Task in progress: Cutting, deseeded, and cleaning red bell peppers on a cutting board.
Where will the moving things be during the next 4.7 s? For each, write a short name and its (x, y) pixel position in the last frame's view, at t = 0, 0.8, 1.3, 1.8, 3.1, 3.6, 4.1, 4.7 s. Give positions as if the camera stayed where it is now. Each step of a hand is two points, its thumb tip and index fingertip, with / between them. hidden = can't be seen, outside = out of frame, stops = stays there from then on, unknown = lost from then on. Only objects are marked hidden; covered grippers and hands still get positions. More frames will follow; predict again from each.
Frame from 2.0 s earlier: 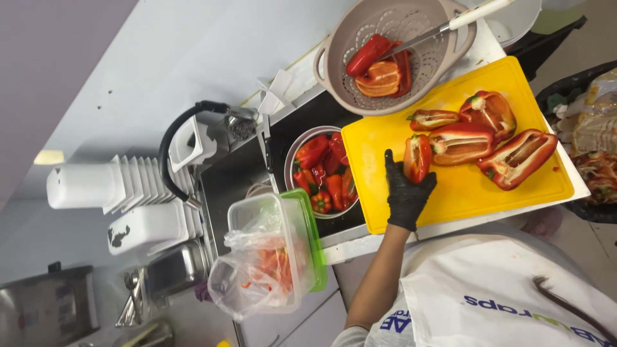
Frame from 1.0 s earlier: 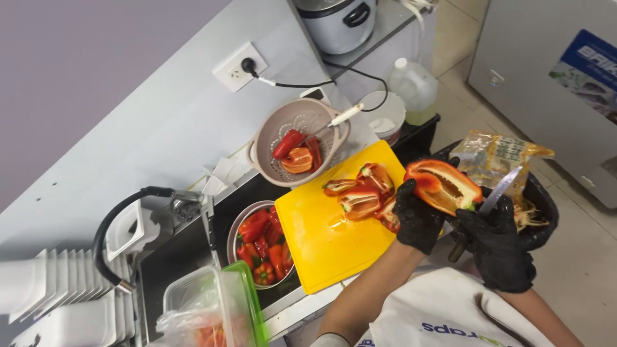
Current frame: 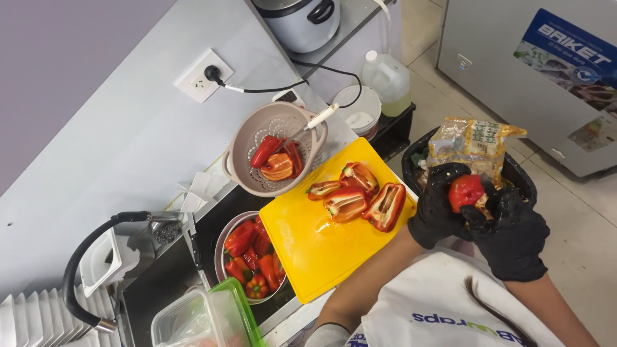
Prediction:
red bell pepper half: (467, 193) (478, 203) (473, 201) (455, 204) (497, 191) (463, 194) (466, 192) (477, 183)
black-handled knife: (492, 218) (489, 214) (484, 247) (551, 226) (531, 174) (548, 172) (564, 170) (557, 180)
left hand: (481, 216)/(460, 174) (488, 218)/(474, 181) (469, 210)/(468, 180) (454, 194)/(451, 181) (490, 178)/(490, 166) (451, 175)/(451, 167) (454, 171)/(458, 164) (479, 185)/(482, 173)
right hand: (463, 207)/(494, 175) (473, 216)/(490, 181) (470, 213)/(467, 228) (506, 208)/(523, 212) (515, 180)/(513, 158) (536, 173)/(536, 166) (523, 175)/(525, 169) (521, 194)/(520, 186)

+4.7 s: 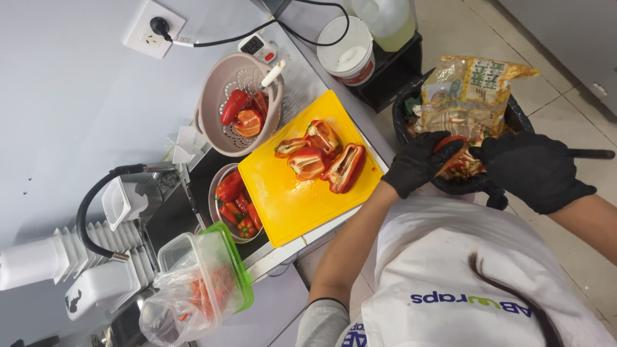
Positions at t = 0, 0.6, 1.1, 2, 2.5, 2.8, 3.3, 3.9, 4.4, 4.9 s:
red bell pepper half: (450, 152) (457, 137) (435, 130) (456, 131) (455, 136) (457, 138) (453, 135) (457, 135) (444, 146) (442, 146)
black-handled knife: (540, 152) (507, 178) (480, 182) (471, 175) (491, 151) (533, 134) (475, 163) (496, 179) (507, 179) (480, 182)
left hand: (450, 155)/(458, 141) (453, 124)/(454, 111) (417, 110)/(410, 92) (423, 123)/(414, 99) (431, 125)/(417, 99) (441, 131)/(461, 122) (443, 124)/(437, 96) (427, 126)/(426, 106) (437, 133)/(449, 129) (429, 135)/(445, 129)
right hand: (495, 167)/(497, 157) (464, 179)/(473, 176) (471, 181)/(468, 168) (459, 169)/(448, 172) (466, 155)/(471, 152) (481, 153)/(495, 133) (451, 164)/(463, 154) (452, 175)/(465, 167) (454, 179)/(469, 171) (456, 178)/(468, 184)

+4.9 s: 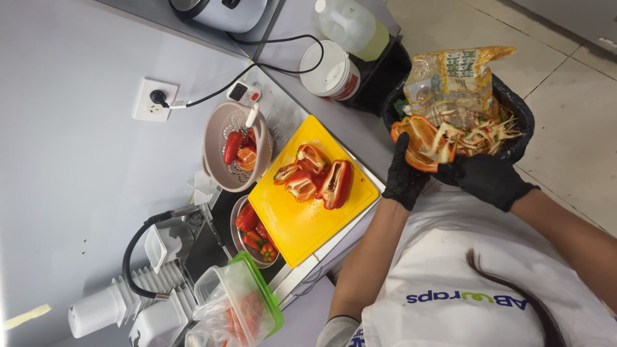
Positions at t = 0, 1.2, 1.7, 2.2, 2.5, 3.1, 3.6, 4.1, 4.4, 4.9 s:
red bell pepper half: (421, 143) (412, 133) (414, 137) (418, 135) (423, 132) (414, 130) (413, 132) (410, 133) (411, 128) (415, 129)
black-handled knife: (468, 170) (490, 160) (483, 158) (499, 148) (505, 146) (499, 150) (492, 154) (484, 161) (497, 146) (489, 149)
left hand: (404, 135)/(422, 124) (408, 128)/(408, 117) (405, 133)/(419, 126) (421, 132)/(406, 119) (430, 129)/(397, 106) (409, 127)/(406, 117) (407, 129)/(405, 119) (402, 130)/(404, 120) (416, 129)/(397, 109) (419, 132)/(403, 115)
right hand: (442, 170)/(458, 173) (459, 156)/(462, 150) (449, 145)/(469, 171) (460, 147)/(468, 147) (469, 136)/(468, 132) (466, 153)/(475, 151) (456, 148)/(472, 151) (449, 151)/(453, 155) (465, 149)/(469, 147) (462, 141)/(474, 142)

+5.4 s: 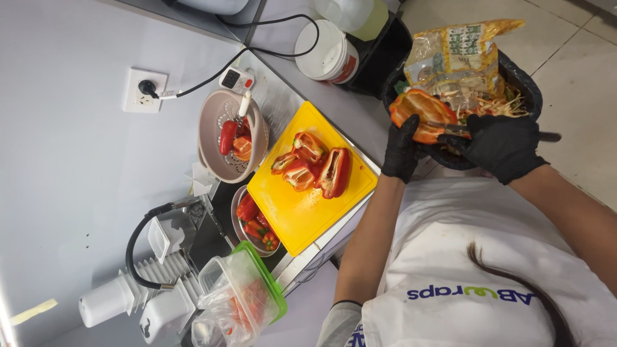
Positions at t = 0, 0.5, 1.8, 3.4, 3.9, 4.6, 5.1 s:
red bell pepper half: (423, 116) (417, 122) (402, 116) (225, 103) (226, 118) stops
red bell pepper half: (298, 174) (298, 174) (298, 174) (298, 174) (289, 171) (344, 196) (393, 173)
black-handled knife: (494, 131) (492, 136) (491, 127) hidden hidden (396, 183) (472, 160)
left hand: (414, 116)/(415, 101) (403, 122)/(415, 106) (403, 117)/(391, 104) (220, 133)/(210, 119) (287, 175)/(272, 154) (336, 195)/(340, 167) (390, 176)/(395, 148)
right hand: (449, 140)/(469, 125) (440, 146)/(464, 112) (470, 134)/(473, 125) unknown

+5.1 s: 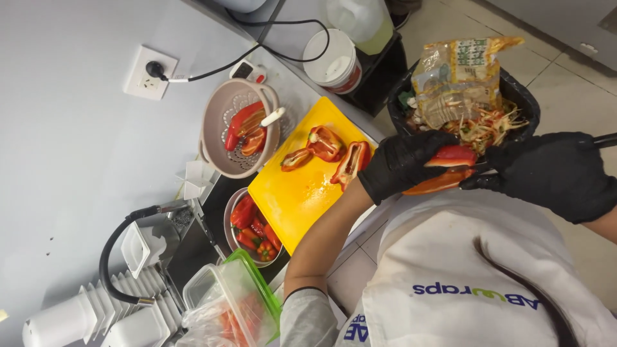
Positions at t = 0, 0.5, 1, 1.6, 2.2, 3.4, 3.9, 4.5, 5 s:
red bell pepper half: (445, 168) (453, 131) (425, 130) (457, 116) (430, 104) (458, 89) (456, 94) (464, 129) (462, 125)
black-handled knife: (525, 157) (508, 152) (521, 119) (543, 109) (530, 129) (496, 131) (487, 126) (543, 111) (549, 120)
left hand: (445, 170)/(453, 139) (453, 142)/(448, 112) (417, 126)/(401, 123) (459, 117)/(436, 96) (426, 102)/(404, 99) (452, 90)/(411, 75) (449, 103)/(412, 93) (461, 121)/(465, 112) (463, 117)/(462, 106)
right hand: (485, 189)/(515, 172) (482, 159)/(475, 158) (488, 131)/(495, 123) (482, 138)/(500, 115) (496, 127)/(486, 113) (473, 135)/(490, 130) (467, 126)/(462, 126) (491, 131)/(503, 124) (474, 147)/(505, 136)

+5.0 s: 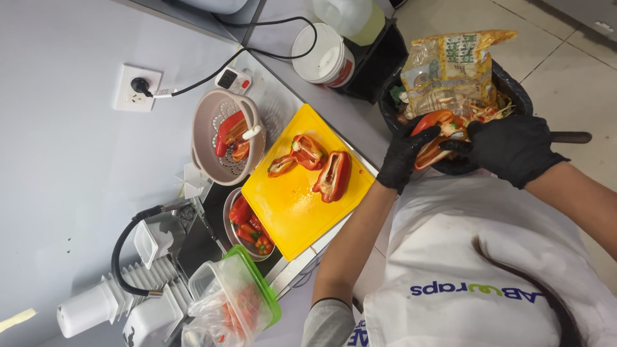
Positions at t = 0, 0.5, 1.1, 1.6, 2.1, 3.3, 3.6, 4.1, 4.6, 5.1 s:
red bell pepper half: (437, 137) (439, 127) (436, 124) (428, 118) (392, 114) (225, 140) (217, 153) (220, 161) stops
long red bell pepper half: (333, 176) (333, 176) (333, 176) (333, 176) (333, 176) (333, 176) (333, 176) (333, 176) (360, 200) (409, 206)
black-handled knife: (521, 138) (499, 146) (487, 155) (467, 158) (509, 140) (461, 135) (451, 134) (361, 171) (419, 183) (505, 175)
left hand: (436, 131)/(439, 116) (432, 121)/(435, 103) (427, 119)/(428, 99) (419, 116)/(402, 94) (388, 112)/(378, 98) (229, 148)/(204, 147) (244, 161)/(230, 158) (336, 180)/(329, 170) (348, 182)/(366, 166) (408, 187)/(425, 170)
right hand: (444, 164)/(479, 150) (436, 156)/(457, 129) (435, 152)/(452, 144) (432, 156)/(433, 152) (452, 130)/(469, 143) unknown

